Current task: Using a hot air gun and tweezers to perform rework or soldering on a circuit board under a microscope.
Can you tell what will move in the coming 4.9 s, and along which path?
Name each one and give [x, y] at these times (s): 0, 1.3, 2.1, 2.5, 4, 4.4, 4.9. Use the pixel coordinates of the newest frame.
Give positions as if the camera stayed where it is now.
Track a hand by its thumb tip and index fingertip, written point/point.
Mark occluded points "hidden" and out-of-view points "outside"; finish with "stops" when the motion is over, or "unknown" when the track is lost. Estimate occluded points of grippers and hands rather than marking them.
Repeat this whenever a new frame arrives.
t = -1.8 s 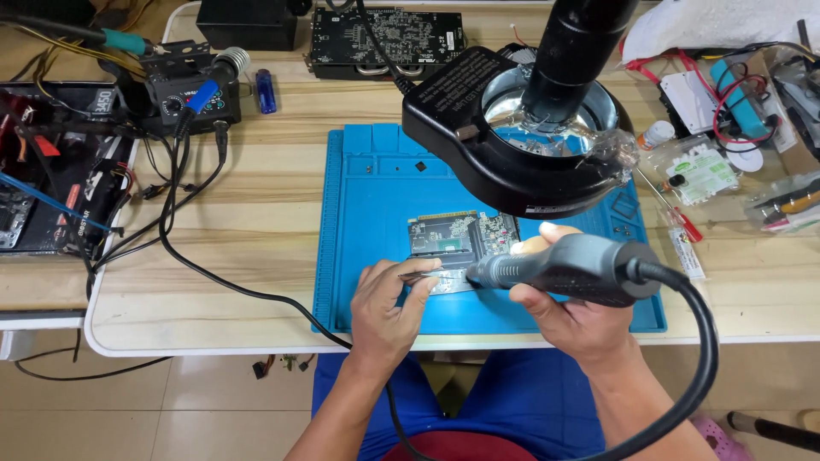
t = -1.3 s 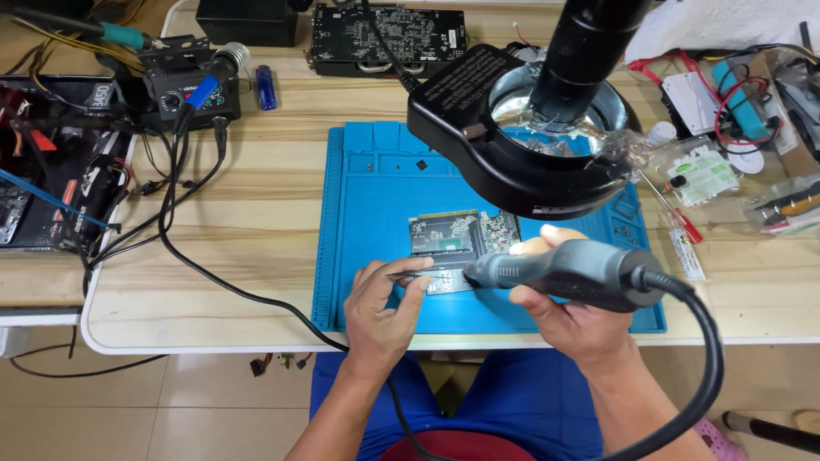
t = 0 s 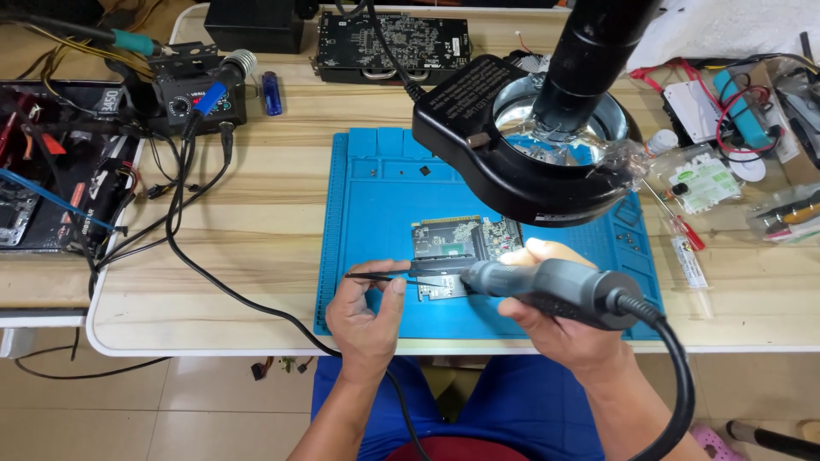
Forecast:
gray and black hot air gun: [557, 288] [560, 284] [571, 282] [566, 279] [564, 282] [571, 277] [581, 272]
right hand: [505, 304]/[534, 250] [502, 303]/[517, 264] [503, 303]/[523, 265] [496, 305]/[526, 246] [515, 310]/[542, 242] [520, 302]/[551, 235] [529, 298]/[562, 231]

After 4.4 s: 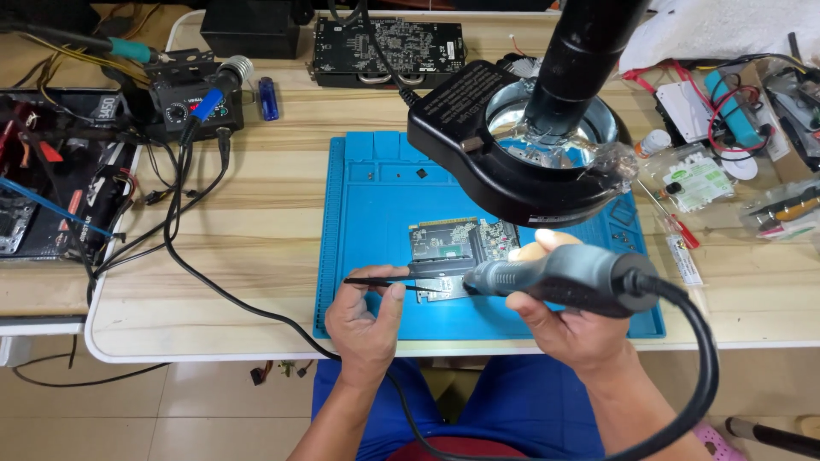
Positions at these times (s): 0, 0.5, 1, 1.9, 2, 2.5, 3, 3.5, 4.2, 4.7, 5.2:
gray and black hot air gun: [566, 278] [576, 273] [559, 281] [558, 283] [550, 288] [547, 289] [557, 289] stops
black tweezers: [389, 284] [387, 283] [387, 285] [388, 284] [388, 284] [388, 284] [389, 284] [393, 281] [372, 274] [366, 272] [358, 275]
left hand: [399, 285]/[393, 270] [398, 284]/[391, 269] [397, 282]/[392, 272] [397, 282]/[392, 271] [398, 282]/[392, 271] [398, 283]/[392, 271] [398, 282]/[394, 271] [403, 282]/[399, 268] [381, 280]/[379, 263] [379, 279]/[370, 261] [368, 279]/[363, 267]
right hand: [516, 304]/[546, 237] [525, 300]/[556, 233] [501, 298]/[517, 260] [503, 299]/[522, 263] [499, 306]/[515, 271] [503, 312]/[523, 263] [505, 307]/[531, 247] [502, 312]/[531, 245] [501, 320]/[526, 259] [511, 327]/[530, 256] [515, 321]/[532, 255]

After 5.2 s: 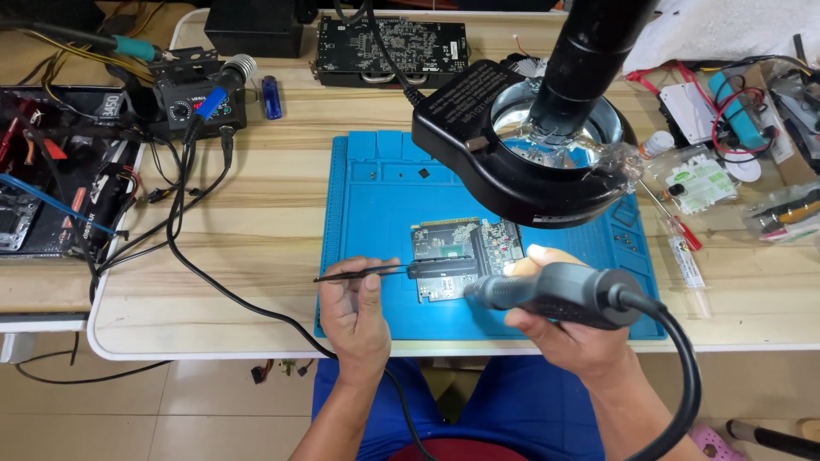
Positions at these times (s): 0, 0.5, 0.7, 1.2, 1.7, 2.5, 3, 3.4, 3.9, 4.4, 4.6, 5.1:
black tweezers: [360, 273] [365, 277] [363, 277] [369, 273] [377, 274] [395, 282] [413, 287] [415, 287] [414, 287] [407, 287] [399, 286] [394, 283]
left hand: [370, 278]/[365, 265] [383, 279]/[373, 269] [375, 279]/[370, 269] [383, 279]/[375, 261] [394, 279]/[383, 260] [411, 285]/[407, 268] [426, 293]/[420, 276] [427, 294]/[422, 277] [427, 294]/[421, 277] [423, 293]/[414, 278] [414, 289]/[408, 275] [408, 288]/[398, 272]

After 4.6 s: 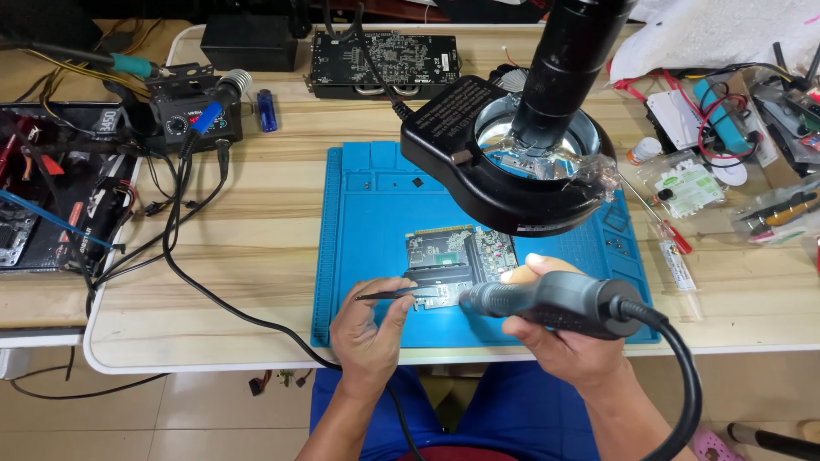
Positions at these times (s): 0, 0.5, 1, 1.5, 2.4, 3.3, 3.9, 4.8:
gray and black hot air gun: [555, 302] [551, 304] [550, 305] [567, 294] [561, 294] [549, 296] [571, 297] [571, 296]
black tweezers: [395, 295] [390, 292] [389, 291] [385, 289] [377, 290] [384, 288] [426, 294] [432, 290]
left hand: [410, 297]/[403, 283] [403, 296]/[393, 281] [403, 296]/[392, 279] [397, 295]/[388, 279] [390, 292]/[381, 279] [398, 292]/[391, 277] [435, 298]/[431, 282] [437, 294]/[438, 280]
right hand: [513, 328]/[534, 262] [513, 332]/[531, 263] [511, 334]/[531, 264] [523, 324]/[545, 254] [517, 314]/[546, 253] [505, 319]/[531, 255] [525, 320]/[554, 255] [525, 320]/[552, 254]

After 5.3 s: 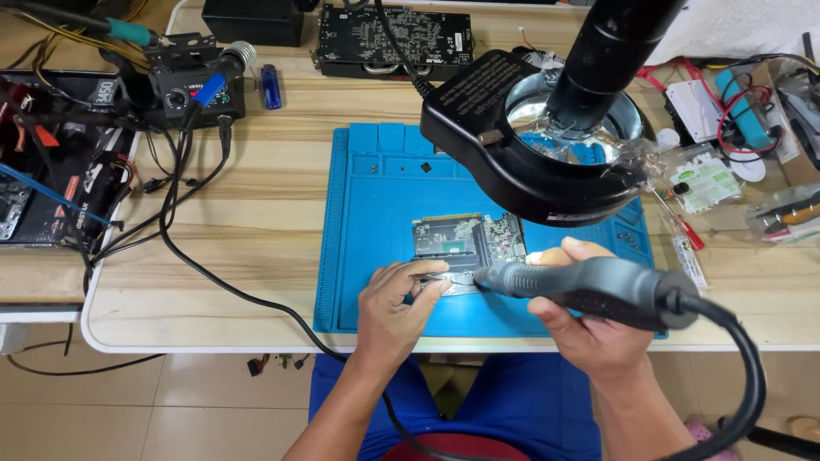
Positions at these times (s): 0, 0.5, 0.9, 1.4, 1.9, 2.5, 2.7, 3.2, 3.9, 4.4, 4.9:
gray and black hot air gun: [589, 286] [585, 280] [586, 283] [582, 286] [571, 290] [569, 284] [579, 284] stops
left hand: [444, 283]/[445, 269] [444, 282]/[444, 268] [443, 282]/[417, 306] [443, 282]/[414, 308] [444, 281]/[410, 308] [443, 280]/[413, 308] [444, 280]/[413, 307] [443, 280]/[441, 283] [444, 282]/[443, 273] stops
right hand: [538, 307]/[573, 243] [535, 304]/[568, 241] [534, 302]/[575, 239] [532, 306]/[569, 246] [523, 311]/[553, 252] [524, 309]/[551, 246] [530, 307]/[561, 242] [532, 306]/[564, 243] [528, 311]/[555, 248] [514, 304]/[546, 243] [520, 304]/[553, 241]

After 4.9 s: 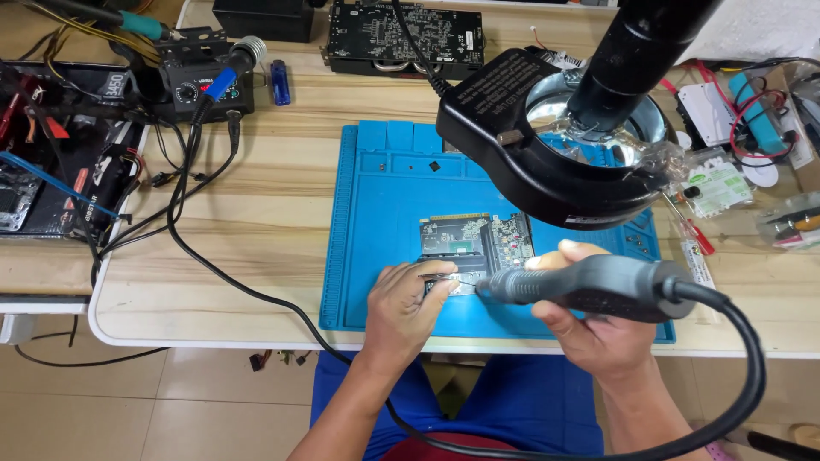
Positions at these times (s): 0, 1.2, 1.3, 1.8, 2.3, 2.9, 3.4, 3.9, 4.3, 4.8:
black tweezers: [447, 278] [448, 277] [447, 278] [448, 278] [446, 277] [447, 278] [448, 277] [447, 277] [447, 277] [395, 270]
left hand: [453, 280]/[453, 267] [454, 280]/[453, 267] [455, 280]/[454, 267] [454, 280]/[453, 266] [451, 281]/[452, 272] [453, 282]/[452, 272] [452, 280]/[452, 272] [451, 281]/[452, 270] [452, 281]/[451, 271] [416, 275]/[408, 289]
right hand: [529, 306]/[563, 243] [535, 298]/[568, 240] [525, 306]/[554, 247] [533, 301]/[563, 247] [540, 310]/[570, 253] [538, 313]/[565, 255] [539, 313]/[567, 253] [543, 312]/[570, 252] [545, 314]/[575, 255] [551, 304]/[585, 249]

